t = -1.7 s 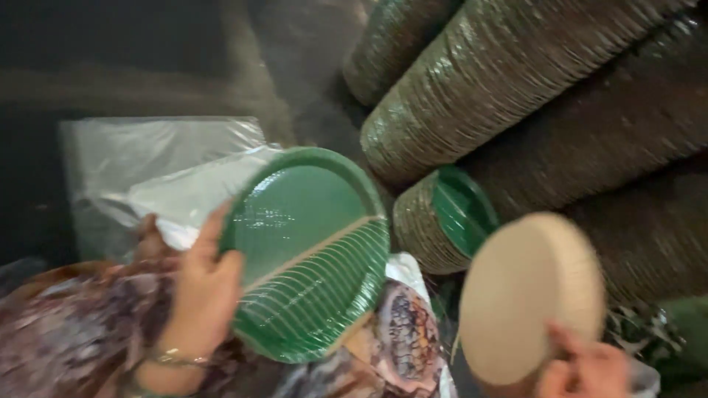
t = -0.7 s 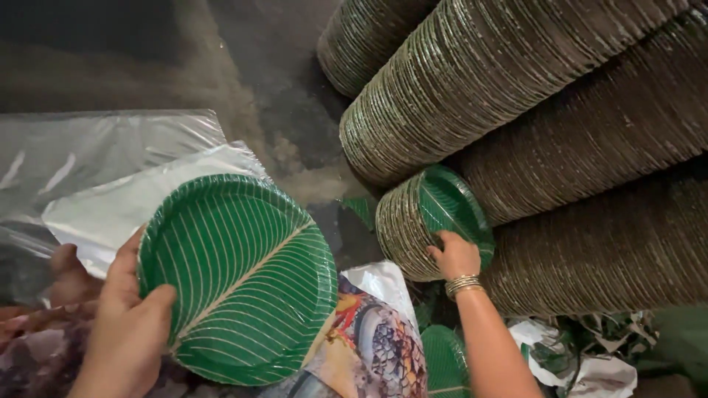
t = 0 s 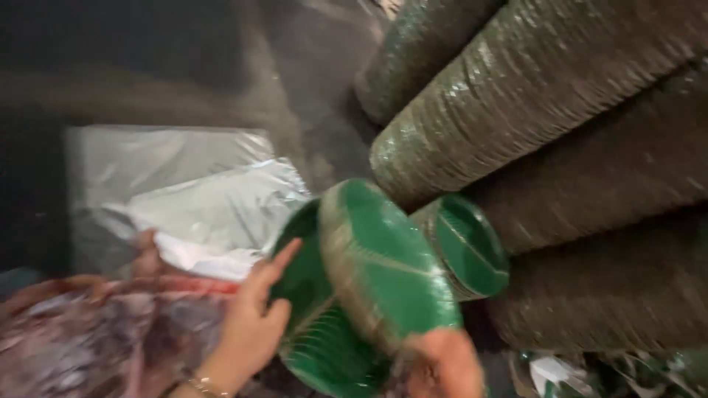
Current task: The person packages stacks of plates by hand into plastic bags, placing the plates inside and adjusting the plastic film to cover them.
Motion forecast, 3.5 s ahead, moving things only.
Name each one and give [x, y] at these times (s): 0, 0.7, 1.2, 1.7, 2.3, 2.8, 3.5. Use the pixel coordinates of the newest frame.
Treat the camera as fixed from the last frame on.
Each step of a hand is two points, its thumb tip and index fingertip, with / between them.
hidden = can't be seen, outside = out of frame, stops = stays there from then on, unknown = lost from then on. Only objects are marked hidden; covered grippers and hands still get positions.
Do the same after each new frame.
stack of green leaf-print plates: [315, 310] [418, 338] [433, 358] [436, 364] [437, 373] stops
left hand: [277, 305]/[285, 247] [373, 389]/[399, 358] [404, 396]/[392, 339] outside/[388, 346] outside/[390, 343] outside/[412, 391] outside
right hand: [414, 354]/[415, 349] [453, 394]/[487, 380] outside outside outside outside outside

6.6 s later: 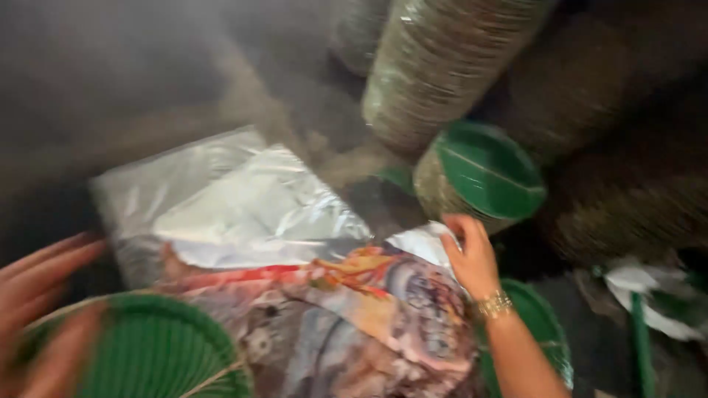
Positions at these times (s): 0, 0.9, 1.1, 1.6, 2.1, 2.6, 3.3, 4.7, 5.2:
clear plastic bag: [263, 208] [293, 176] [298, 183] [301, 179] [295, 232] [269, 229] [292, 237] [302, 235] [290, 237]
right hand: [438, 241]/[443, 226] [305, 226]/[314, 209] [313, 214]/[319, 212] [298, 221]/[304, 220] [324, 211]/[327, 217] [292, 240]/[298, 204] [313, 211]/[310, 212] [326, 194]/[333, 193] [317, 215]/[316, 205]

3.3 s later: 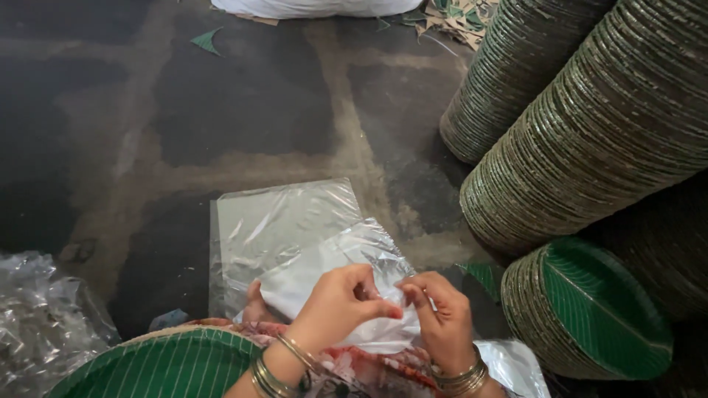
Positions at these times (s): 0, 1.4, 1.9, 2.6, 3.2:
clear plastic bag: [387, 315] [402, 319] [387, 316] [422, 299] [270, 262]
left hand: [387, 303]/[366, 299] [397, 299]/[386, 300] [379, 272]/[381, 264] [341, 273]/[349, 262] [116, 237]/[148, 205]
right hand: [408, 290]/[404, 290] [428, 277]/[435, 277] [412, 295]/[415, 286] [521, 277]/[507, 254] [377, 277]/[351, 248]

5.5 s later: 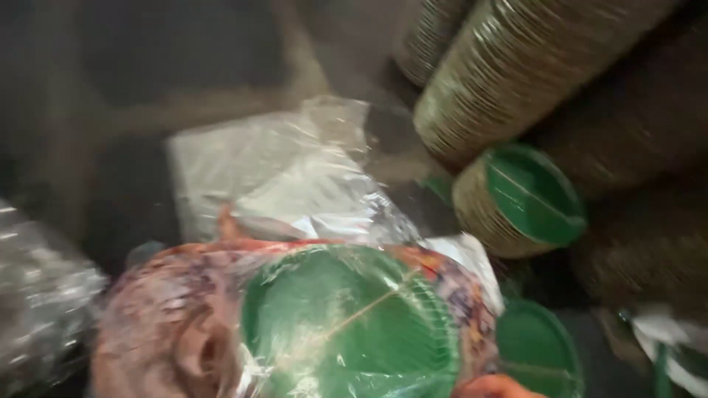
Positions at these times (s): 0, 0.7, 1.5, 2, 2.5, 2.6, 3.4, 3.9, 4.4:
stack of green leaf-print plates: [348, 329] outside hidden hidden hidden hidden hidden hidden hidden
stack of green leaf-print plates: [537, 356] hidden hidden [351, 268] [344, 270] [344, 267] [363, 246] [424, 276] [427, 279]
clear plastic bag: [345, 321] [39, 242] hidden hidden hidden hidden hidden hidden hidden

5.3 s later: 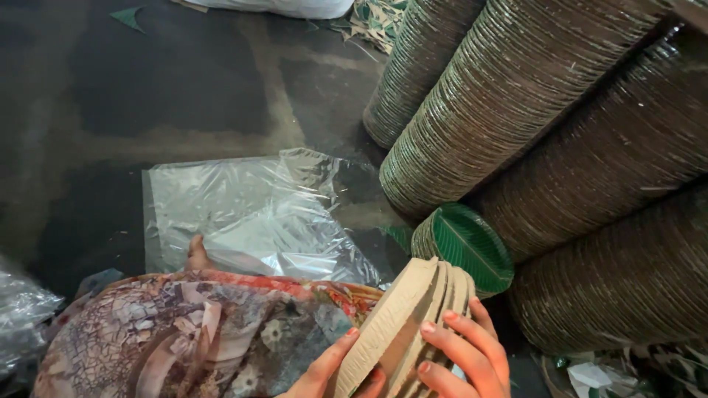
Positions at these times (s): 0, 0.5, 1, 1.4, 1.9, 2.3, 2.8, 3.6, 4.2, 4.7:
stack of green leaf-print plates: [404, 332] [254, 316] [183, 360] [161, 283] stops
clear plastic bag: [301, 221] [301, 221] [301, 221] [301, 221] [325, 216] [315, 218] [328, 228] [339, 230] [348, 232] [344, 236]
left hand: [364, 387]/[363, 351] [156, 356]/[140, 301] [142, 310]/[105, 255] [293, 218]/[298, 207] [291, 218]/[295, 209] [301, 229]/[303, 220] [309, 221]/[307, 218] [334, 240]/[333, 195] [337, 245]/[333, 246] [319, 236]/[317, 234]
right hand: [420, 372]/[427, 362] [398, 326]/[418, 302] [373, 272]/[377, 245] [304, 295]/[313, 264] [335, 245]/[341, 240] [340, 240]/[345, 241] [341, 251]/[348, 235] [355, 235]/[356, 232] [356, 230]/[356, 234] [354, 242]/[358, 227]

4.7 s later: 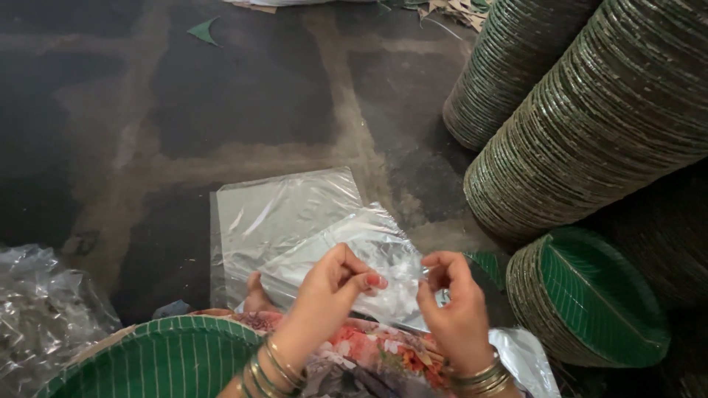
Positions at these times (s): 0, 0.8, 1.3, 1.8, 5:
stack of green leaf-print plates: [155, 363] [155, 363] [155, 363] [155, 363] outside
clear plastic bag: [393, 296] [408, 276] [442, 299] [320, 309] outside
left hand: [368, 277]/[365, 273] [322, 260]/[331, 251] [373, 281]/[387, 271] [200, 222]/[196, 214] outside
right hand: [414, 286]/[420, 265] [486, 267]/[477, 220] [474, 272]/[470, 222] [434, 299]/[418, 252] unknown

